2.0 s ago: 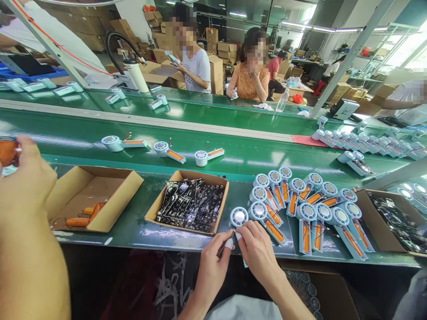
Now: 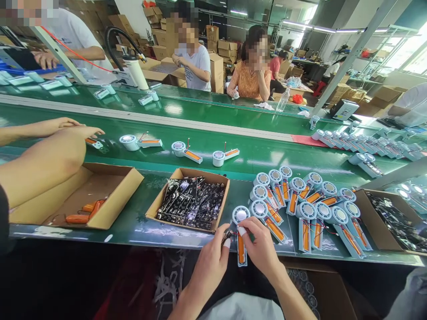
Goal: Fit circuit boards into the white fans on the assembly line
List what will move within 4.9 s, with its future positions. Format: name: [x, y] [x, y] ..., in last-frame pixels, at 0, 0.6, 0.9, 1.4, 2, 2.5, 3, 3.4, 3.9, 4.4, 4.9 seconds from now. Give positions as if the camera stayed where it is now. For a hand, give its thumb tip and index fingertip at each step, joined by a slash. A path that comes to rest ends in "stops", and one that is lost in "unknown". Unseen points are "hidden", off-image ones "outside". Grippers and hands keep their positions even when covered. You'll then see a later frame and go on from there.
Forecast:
white handheld fan with orange battery: [241, 224] [240, 220] [238, 223] [238, 223] [238, 223] [238, 223] [238, 223] [238, 223] [236, 240] [239, 233] [242, 235]
black circuit board strip: [225, 237] [226, 239] [222, 243] [222, 246] [221, 245] [221, 245] [220, 245] [252, 264] [255, 266] [255, 241] [238, 265]
left hand: [223, 242]/[231, 227] [223, 241]/[234, 228] [226, 240]/[236, 228] [230, 238]/[238, 231] [230, 237]/[239, 230] [230, 238]/[240, 230] [229, 239]/[239, 233] [226, 233]/[235, 233] [233, 229]/[246, 232] [239, 236]/[239, 229] [240, 238]/[243, 232]
right hand: [244, 228]/[236, 229] [242, 231]/[234, 234] [240, 228]/[234, 231] [241, 230]/[233, 231] [238, 230]/[232, 233] [237, 233]/[233, 235] [236, 231]/[233, 235] [242, 235]/[241, 234] [248, 244]/[248, 246] [252, 242]/[252, 229] [250, 265]/[245, 270]

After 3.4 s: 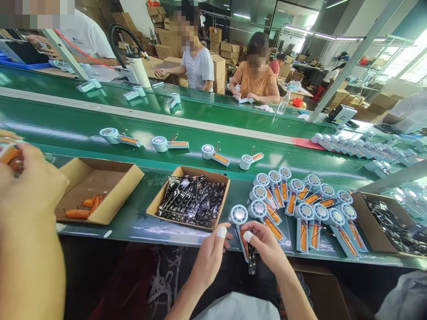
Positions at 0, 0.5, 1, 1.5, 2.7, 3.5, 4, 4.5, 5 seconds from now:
white handheld fan with orange battery: [240, 226] [237, 236] [239, 230] [243, 232] [239, 218] [240, 212] stops
black circuit board strip: [252, 260] [256, 260] [256, 238] [241, 261] [247, 247] [243, 224] stops
white handheld fan with orange battery: [265, 220] [265, 220] [265, 220] [265, 220] [265, 220] [265, 220] [264, 219] [255, 221] [256, 221]
black circuit board strip: hidden hidden hidden hidden hidden hidden hidden [240, 239] [230, 241]
left hand: [226, 231]/[234, 231] [233, 227]/[245, 231] [238, 235]/[239, 227] [239, 236]/[242, 231] [241, 228]/[235, 216] [209, 180]/[203, 175] [203, 180]/[202, 183] [238, 216]/[242, 216] [232, 239]/[238, 233]
right hand: [242, 234]/[240, 233] [248, 242]/[248, 244] [251, 241]/[251, 227] [248, 263]/[244, 268] [247, 254]/[239, 225] [245, 241]/[249, 223] [262, 237]/[265, 224] [270, 235]/[264, 227] [259, 229]/[254, 227]

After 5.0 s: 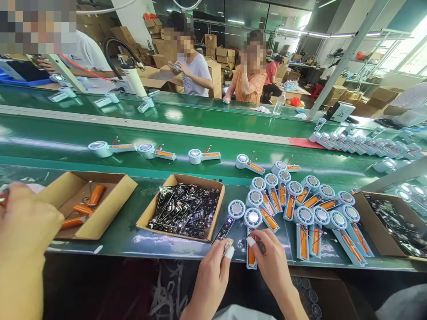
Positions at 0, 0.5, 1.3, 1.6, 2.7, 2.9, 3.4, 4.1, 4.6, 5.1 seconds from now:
black circuit board strip: [225, 252] [230, 247] [237, 240] [238, 238] [241, 243] [234, 241] stops
left hand: [226, 250]/[233, 242] [226, 254]/[234, 244] [242, 238]/[246, 237] [238, 241]/[243, 239] [238, 247]/[246, 254] [235, 245]/[243, 243] [229, 252]/[248, 238] [236, 242]/[243, 244] [231, 243]/[238, 231] [230, 244]/[239, 233]
right hand: [255, 238]/[250, 235] [255, 239]/[246, 231] [253, 241]/[244, 239] [252, 239]/[244, 240] [253, 240]/[243, 239] [265, 241]/[259, 231] [257, 233]/[251, 233] [251, 240]/[240, 239] [247, 236]/[243, 241] [253, 234]/[244, 231]

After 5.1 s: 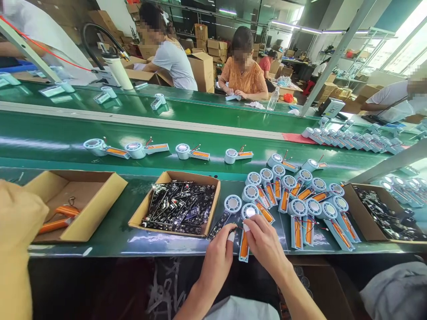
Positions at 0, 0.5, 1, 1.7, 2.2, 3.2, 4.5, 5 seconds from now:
right hand: [250, 226]/[241, 224] [247, 231]/[242, 235] [244, 230]/[240, 237] [246, 229]/[239, 226] [259, 235]/[250, 233] [248, 230]/[250, 218] [249, 232]/[239, 233] [245, 226]/[237, 228]

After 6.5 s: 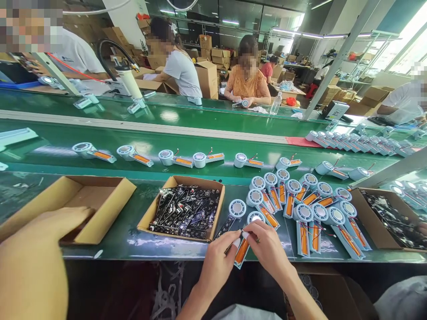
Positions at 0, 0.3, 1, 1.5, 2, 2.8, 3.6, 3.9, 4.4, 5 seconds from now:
white handheld fan with orange battery: [253, 225] [251, 226] [253, 228] [255, 240] [246, 234] [245, 233] [244, 232] [245, 229] [244, 227] [258, 225]
black circuit board strip: [232, 245] [227, 247] [247, 264] [265, 264] [268, 247] [251, 248] [256, 250] [250, 246] [246, 247] [261, 237]
left hand: [233, 241]/[244, 234] [232, 245]/[245, 241] [244, 251]/[253, 245] [263, 253]/[262, 250] [246, 238]/[247, 228] unknown
right hand: [248, 233]/[241, 233] [247, 236]/[240, 238] [249, 239]/[245, 235] [257, 252]/[254, 258] [260, 247]/[260, 227] [247, 248]/[254, 270] [257, 259]/[254, 236] [253, 258]/[253, 230] [254, 263]/[253, 231] [266, 252]/[265, 230]

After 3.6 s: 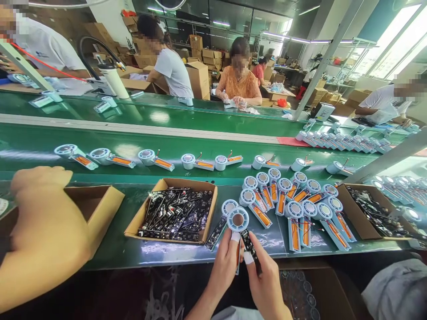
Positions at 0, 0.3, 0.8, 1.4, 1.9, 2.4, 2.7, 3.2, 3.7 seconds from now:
white handheld fan with orange battery: [224, 220] [224, 220] [224, 220] [225, 220] [228, 226] [228, 230] [230, 226] [232, 223] [232, 219]
black circuit board strip: [216, 234] [216, 234] [216, 234] [221, 228] [226, 239] [227, 249] [229, 243] [233, 238] [233, 232]
white handheld fan with orange battery: [237, 231] [238, 228] [237, 226] [250, 224] stops
black circuit board strip: [250, 248] [243, 245] [240, 246] [254, 235] stops
left hand: [235, 234]/[240, 230] [236, 239]/[234, 226] [236, 234]/[238, 224] [221, 243]/[223, 225] [226, 246]/[227, 232] [225, 245]/[227, 228] [226, 241]/[229, 224] stops
right hand: [250, 257]/[247, 234] [246, 256]/[246, 229] [247, 261]/[245, 229] [259, 249]/[258, 228] [259, 247]/[252, 234] [258, 247]/[254, 230] [257, 245]/[252, 228] [258, 244]/[252, 228] [255, 246]/[251, 229]

